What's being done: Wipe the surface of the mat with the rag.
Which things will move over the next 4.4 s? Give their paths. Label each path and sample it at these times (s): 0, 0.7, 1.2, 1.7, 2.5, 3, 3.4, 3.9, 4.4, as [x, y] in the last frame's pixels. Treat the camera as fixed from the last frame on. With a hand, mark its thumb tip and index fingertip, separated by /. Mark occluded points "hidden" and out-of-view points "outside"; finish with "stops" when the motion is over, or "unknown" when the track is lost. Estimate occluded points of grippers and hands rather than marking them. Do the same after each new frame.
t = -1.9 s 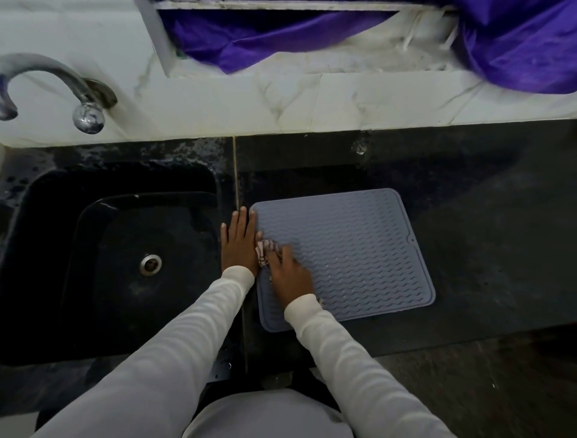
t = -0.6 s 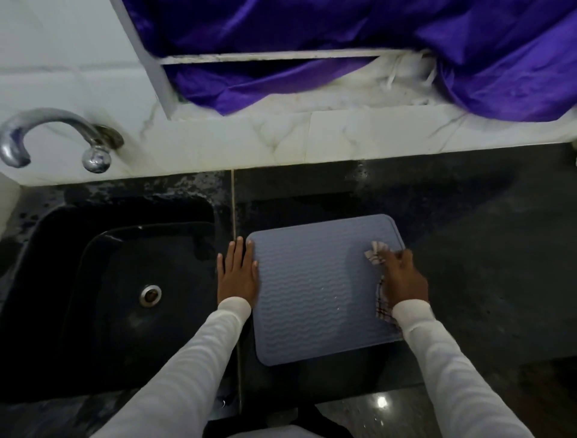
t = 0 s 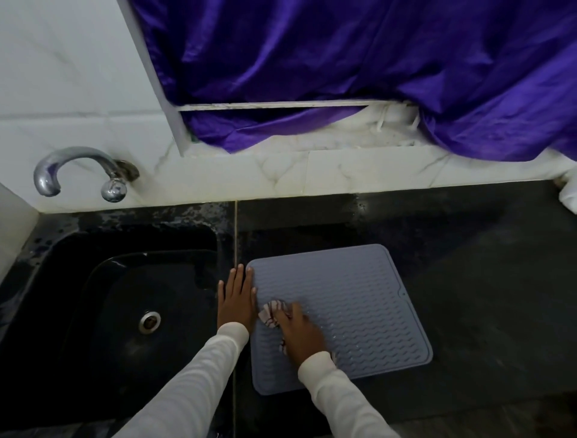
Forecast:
checkered rag: [274, 315] [383, 325] [384, 325] [265, 315] [397, 324] [332, 293] [257, 296] [296, 319] [391, 324]
right hand: [283, 340]/[279, 302] [385, 314]/[381, 284] [384, 306]/[385, 281] [275, 332]/[272, 316] [404, 306]/[405, 293] [331, 292]/[331, 275] [263, 317]/[260, 293] [302, 332]/[295, 301] [396, 299]/[398, 287]

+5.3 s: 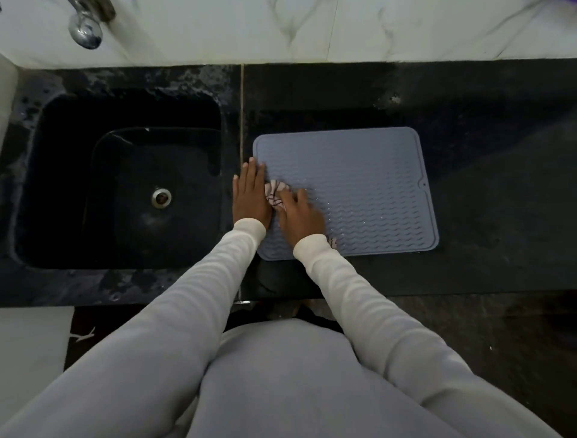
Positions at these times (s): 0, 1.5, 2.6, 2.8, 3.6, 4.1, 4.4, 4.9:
checkered rag: [277, 194] [277, 194] [413, 222] [394, 212] [288, 208] [377, 229] [416, 230] [368, 191]
right hand: [282, 215]/[283, 201] [284, 206]/[281, 185] [422, 196]/[429, 178] [399, 196]/[399, 176] [299, 236]/[295, 209] [385, 209]/[386, 193] [429, 208]/[433, 193] [373, 192]/[375, 175]

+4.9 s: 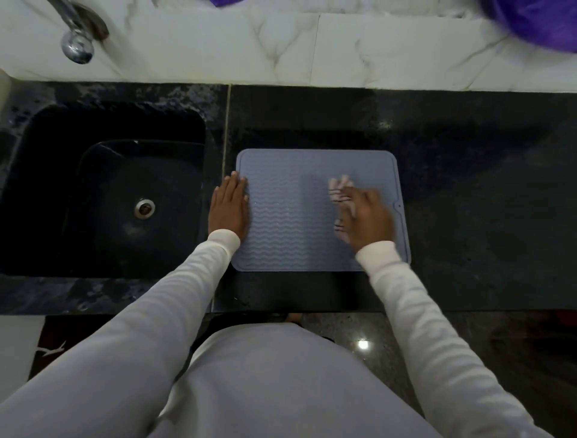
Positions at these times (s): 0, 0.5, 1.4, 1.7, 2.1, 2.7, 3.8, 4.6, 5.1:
checkered rag: [342, 206] [262, 234] [381, 247] [267, 222] [266, 244] [358, 249] [259, 231] [390, 256] [390, 253]
right hand: [346, 207]/[349, 191] [274, 256]/[271, 236] [381, 223]/[390, 213] [266, 220]/[267, 199] [272, 237]/[274, 219] [362, 224]/[372, 210] [265, 252]/[271, 228] [393, 232]/[406, 222] [396, 232]/[412, 223]

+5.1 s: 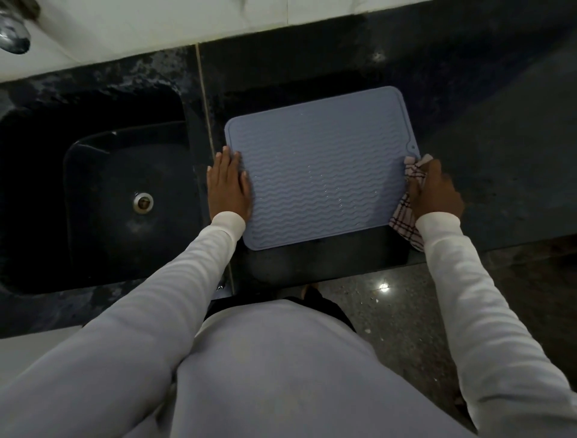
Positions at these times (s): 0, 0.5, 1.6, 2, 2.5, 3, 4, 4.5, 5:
checkered rag: [407, 204] [256, 226] [408, 211] [386, 197] [263, 232] [377, 219] [257, 234] [345, 234] [418, 221]
right hand: [411, 180]/[428, 167] [257, 222]/[259, 199] [412, 185]/[429, 177] [382, 180]/[392, 175] [263, 225]/[267, 210] [374, 196]/[385, 181] [264, 257]/[266, 225] [339, 218]/[354, 202] [418, 193]/[436, 178]

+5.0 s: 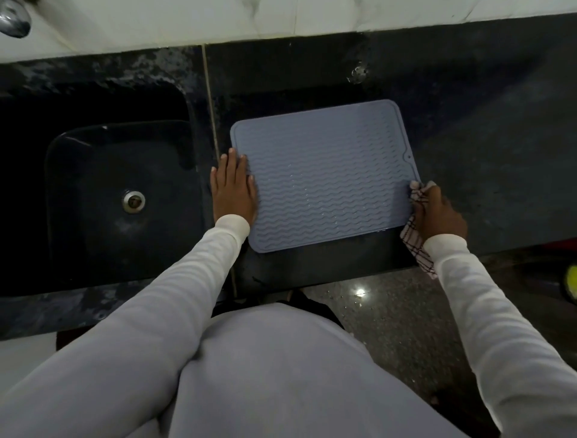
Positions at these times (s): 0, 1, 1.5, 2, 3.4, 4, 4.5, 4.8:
checkered rag: [414, 228] [337, 246] [410, 235] [407, 227] [405, 222] [348, 208] [272, 220] [312, 219]
right hand: [415, 202]/[431, 188] [332, 232]/[341, 216] [412, 213]/[426, 203] [406, 202]/[423, 194] [410, 196]/[421, 181] [342, 193]/[350, 175] [270, 207]/[272, 186] [309, 192]/[318, 174]

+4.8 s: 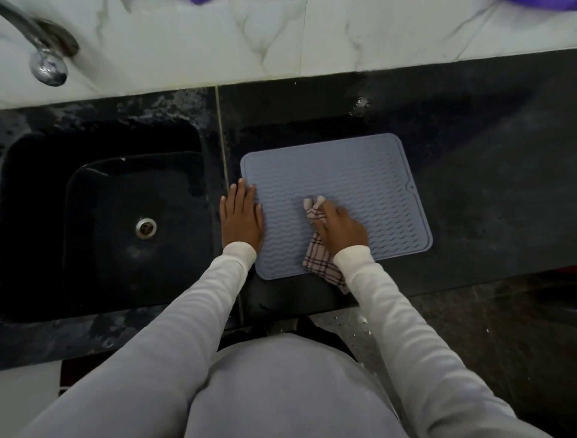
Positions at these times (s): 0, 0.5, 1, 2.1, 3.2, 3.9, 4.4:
checkered rag: [318, 246] [377, 236] [278, 232] [390, 236] [320, 246] [409, 237] [312, 228]
right hand: [315, 219]/[323, 202] [381, 206]/[391, 192] [278, 228]/[281, 212] [390, 203]/[396, 190] [313, 230]/[325, 207] [411, 201]/[421, 189] [310, 215]/[311, 196]

